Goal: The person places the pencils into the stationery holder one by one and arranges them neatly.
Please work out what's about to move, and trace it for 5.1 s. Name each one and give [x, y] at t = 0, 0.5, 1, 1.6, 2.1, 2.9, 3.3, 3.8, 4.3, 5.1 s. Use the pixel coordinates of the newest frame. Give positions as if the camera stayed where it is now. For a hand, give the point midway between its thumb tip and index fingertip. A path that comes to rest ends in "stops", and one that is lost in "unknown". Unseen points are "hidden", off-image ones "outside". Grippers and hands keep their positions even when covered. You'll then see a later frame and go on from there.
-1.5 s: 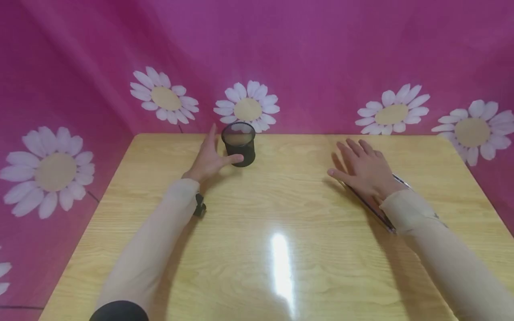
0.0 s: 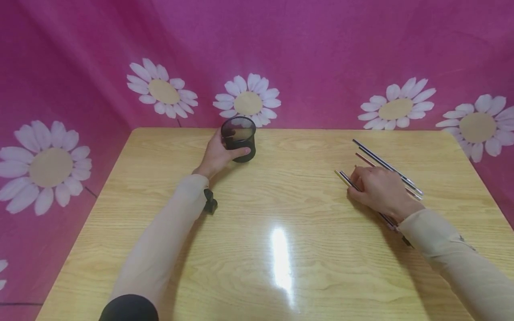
black mesh pencil holder: [239, 139] [243, 144] [257, 150] [273, 166] [283, 179] [287, 191] stops
left hand: [245, 138] [250, 143] [262, 151] [276, 166] [286, 181] [290, 192] stops

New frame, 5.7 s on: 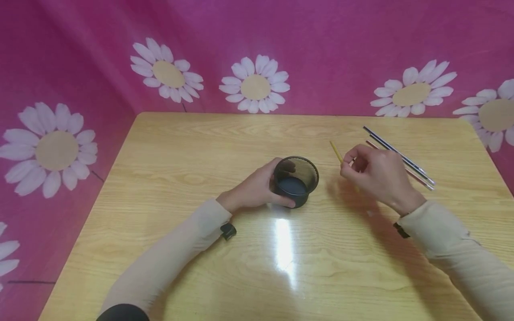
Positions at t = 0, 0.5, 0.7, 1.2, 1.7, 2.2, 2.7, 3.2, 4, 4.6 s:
yellow pencil: [351, 176] [342, 171] [342, 168] [336, 162] [330, 152] [323, 146] [312, 137] [304, 147] [300, 162] [295, 165]
right hand: [345, 165] [340, 159] [340, 156] [335, 152] [331, 141] [326, 136] [316, 129] [308, 139] [302, 154] [297, 159]

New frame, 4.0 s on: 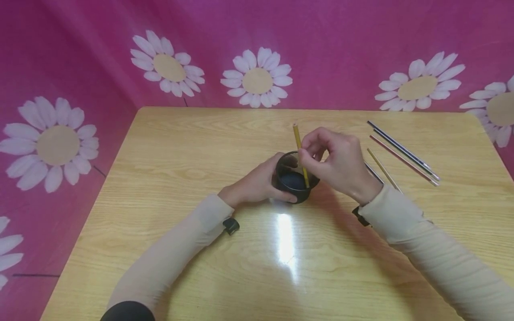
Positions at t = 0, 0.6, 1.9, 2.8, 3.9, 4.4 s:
yellow pencil: [302, 158] [297, 161] [287, 163] stops
right hand: [305, 150] [300, 154] [289, 156] [289, 155] [354, 161] [374, 170]

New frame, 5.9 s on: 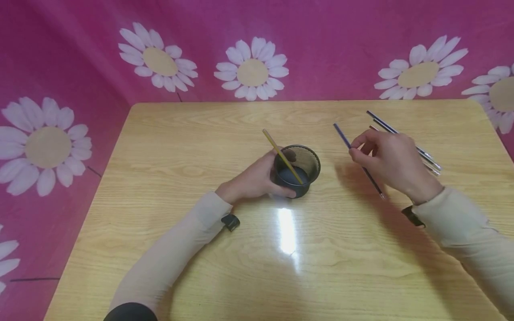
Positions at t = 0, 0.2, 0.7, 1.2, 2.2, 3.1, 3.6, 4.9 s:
dark blue pencil: [359, 161] [349, 157] [331, 144] [320, 131] [295, 145] [288, 152] stops
right hand: [351, 151] [343, 148] [331, 136] [321, 125] [298, 139] [289, 148] [287, 148] [324, 143]

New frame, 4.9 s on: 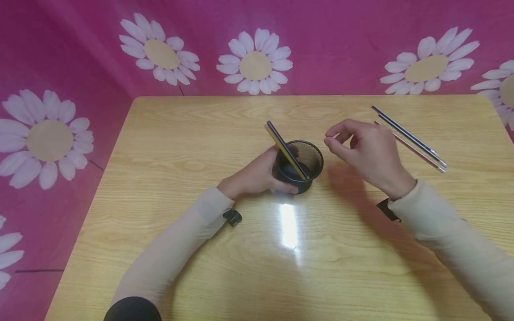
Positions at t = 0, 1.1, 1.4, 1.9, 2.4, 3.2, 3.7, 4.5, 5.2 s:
yellow pencil: [397, 168] [397, 168] [397, 168] [396, 168] [395, 168] [368, 157] [353, 151] [329, 134] [306, 120]
right hand: [328, 139] [374, 156] [382, 159] [386, 158] [385, 158] [363, 148] [350, 143] [329, 130] [310, 119]

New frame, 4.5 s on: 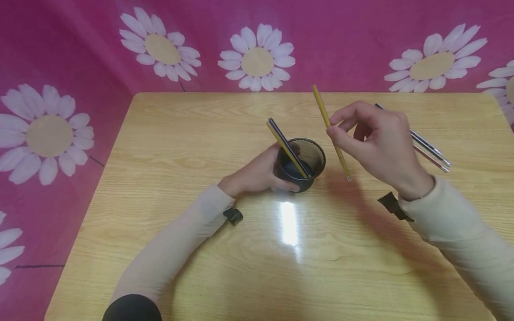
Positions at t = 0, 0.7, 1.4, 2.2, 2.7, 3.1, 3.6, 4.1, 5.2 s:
yellow pencil: [332, 133] [309, 118] [293, 139] [288, 151] stops
right hand: [332, 128] [313, 117] [296, 136] [288, 149] [289, 152] [289, 153] [289, 151] [305, 144] [340, 140]

